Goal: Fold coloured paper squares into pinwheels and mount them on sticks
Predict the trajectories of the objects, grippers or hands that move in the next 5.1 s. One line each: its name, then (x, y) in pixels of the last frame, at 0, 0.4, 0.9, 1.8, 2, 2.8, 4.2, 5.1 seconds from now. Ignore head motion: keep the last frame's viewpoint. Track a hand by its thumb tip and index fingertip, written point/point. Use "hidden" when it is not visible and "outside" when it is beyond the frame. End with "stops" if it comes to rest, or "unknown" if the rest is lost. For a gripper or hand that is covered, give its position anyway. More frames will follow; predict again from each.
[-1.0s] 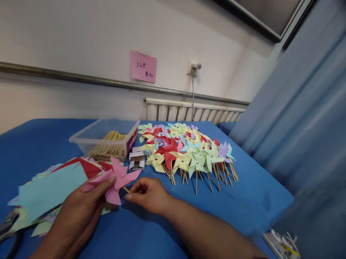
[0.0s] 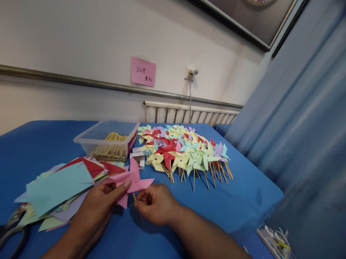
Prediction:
pink paper pinwheel on a stick: (130, 182) (176, 154) (176, 157) (175, 160) stops
light blue paper square: (59, 187) (59, 187) (59, 187) (59, 187) (59, 187) (69, 183) (130, 182) (131, 181)
left hand: (136, 182)/(131, 179) (141, 185)/(141, 181) (146, 196)/(145, 194) (136, 205)/(135, 210) (130, 198)/(129, 202) (84, 192)/(76, 187) (135, 174)/(131, 175) (128, 178)/(133, 177)
right hand: (135, 206)/(136, 208) (173, 171)/(173, 175) (178, 175)/(177, 177) (128, 179)/(133, 186) (126, 180)/(131, 186) (120, 189)/(124, 192) (147, 172)/(139, 180) (140, 180)/(140, 178)

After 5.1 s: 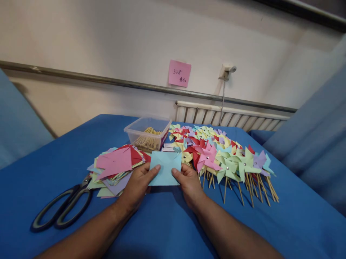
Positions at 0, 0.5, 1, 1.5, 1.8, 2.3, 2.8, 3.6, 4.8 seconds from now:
light blue paper square: (165, 168) (166, 178) (164, 175) (163, 175) (161, 174) (161, 172) (162, 175) (162, 163) (157, 174)
left hand: (162, 166)/(166, 166) (169, 174)/(166, 175) (166, 171)/(163, 172) (164, 170)/(162, 170) (162, 168)/(159, 167) (162, 168)/(159, 165) (165, 171)/(161, 169) (166, 172)/(166, 163) (164, 174)/(164, 170)
right hand: (172, 170)/(171, 168) (176, 167)/(178, 167) (183, 162)/(179, 166) (180, 166)/(179, 169) (179, 165)/(178, 169) (180, 164)/(179, 168) (177, 167)/(177, 172) (168, 174)/(169, 174) (165, 184)/(163, 185)

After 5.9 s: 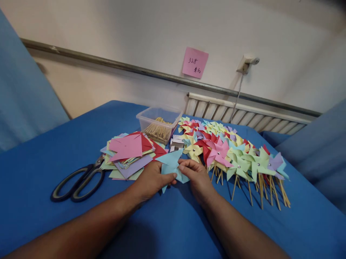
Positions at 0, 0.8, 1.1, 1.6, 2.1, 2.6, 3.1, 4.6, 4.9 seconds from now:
left hand: (179, 175)/(178, 178) (178, 172)/(176, 172) (179, 174)/(176, 173) (178, 175)/(176, 177) (177, 175)/(175, 174) (178, 169)/(176, 169) (176, 164)/(175, 173) (179, 175)/(174, 177) (176, 174)/(172, 179)

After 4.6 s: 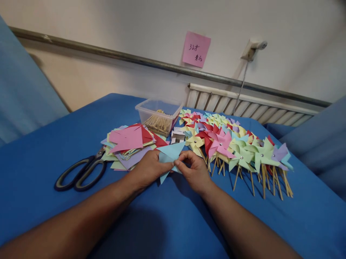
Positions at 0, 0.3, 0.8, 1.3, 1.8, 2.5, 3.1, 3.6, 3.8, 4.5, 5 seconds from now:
light blue paper square: (171, 156) (171, 156) (172, 156) (174, 168) (176, 169) (180, 154) (177, 156) (167, 150) (166, 150) (169, 153) (170, 153)
left hand: (179, 165)/(174, 167) (176, 164)/(172, 170) (176, 161)/(171, 167) (177, 170)/(174, 176) (177, 172)/(179, 171) (179, 157)/(178, 159) (180, 159)/(178, 162) (168, 151)/(169, 149) (167, 151)/(169, 146) (177, 157)/(172, 163) (178, 158)/(172, 165)
right hand: (175, 162)/(179, 163) (175, 163)/(179, 162) (174, 163)/(180, 156) (174, 168)/(176, 155) (174, 167)/(176, 164) (182, 154)/(187, 151) (179, 155)/(185, 152) (183, 159)/(192, 142) (176, 168)/(173, 154) (177, 162)/(179, 166) (178, 161)/(180, 166)

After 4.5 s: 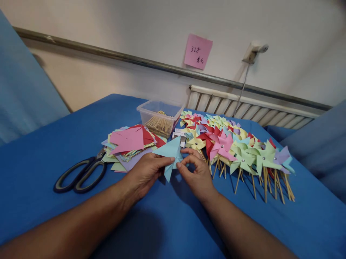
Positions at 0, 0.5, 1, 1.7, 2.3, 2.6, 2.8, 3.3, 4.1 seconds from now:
light blue paper square: (171, 155) (172, 155) (172, 155) (174, 155) (179, 165) (182, 158) (182, 157) (174, 153) (174, 151)
left hand: (178, 159)/(173, 165) (179, 160)/(173, 166) (179, 160)/(175, 167) (178, 159)/(178, 153) (180, 168)/(177, 159) (181, 160)/(181, 154) (182, 160)/(182, 158) (173, 153)/(174, 150) (173, 152)/(172, 153)
right hand: (179, 163)/(181, 168) (179, 163)/(181, 168) (179, 163)/(181, 168) (183, 155)/(185, 155) (175, 165)/(178, 157) (182, 154)/(184, 146) (183, 153)/(187, 147) (188, 152)/(190, 148) (177, 160)/(178, 165)

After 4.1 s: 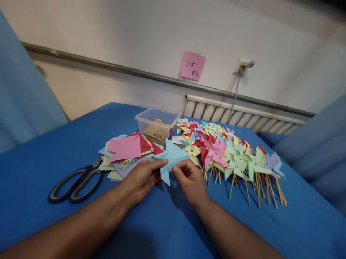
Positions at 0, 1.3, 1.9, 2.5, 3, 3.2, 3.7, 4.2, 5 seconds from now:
light blue paper square: (170, 159) (174, 162) (173, 166) (175, 180) (179, 164) (179, 164) (175, 166) (165, 158) (172, 162)
left hand: (170, 160)/(169, 160) (175, 165)/(173, 165) (174, 167)/(175, 164) (174, 180)/(172, 174) (178, 166)/(177, 163) (178, 166)/(177, 165) (176, 165)/(176, 161) (165, 157)/(164, 158) (173, 165)/(172, 165)
right hand: (173, 168)/(175, 172) (175, 163)/(179, 173) (189, 155)/(188, 155) (172, 178)/(175, 169) (181, 159)/(186, 158) (180, 160)/(186, 159) (177, 163)/(181, 159) (170, 178)/(171, 162) (176, 166)/(179, 171)

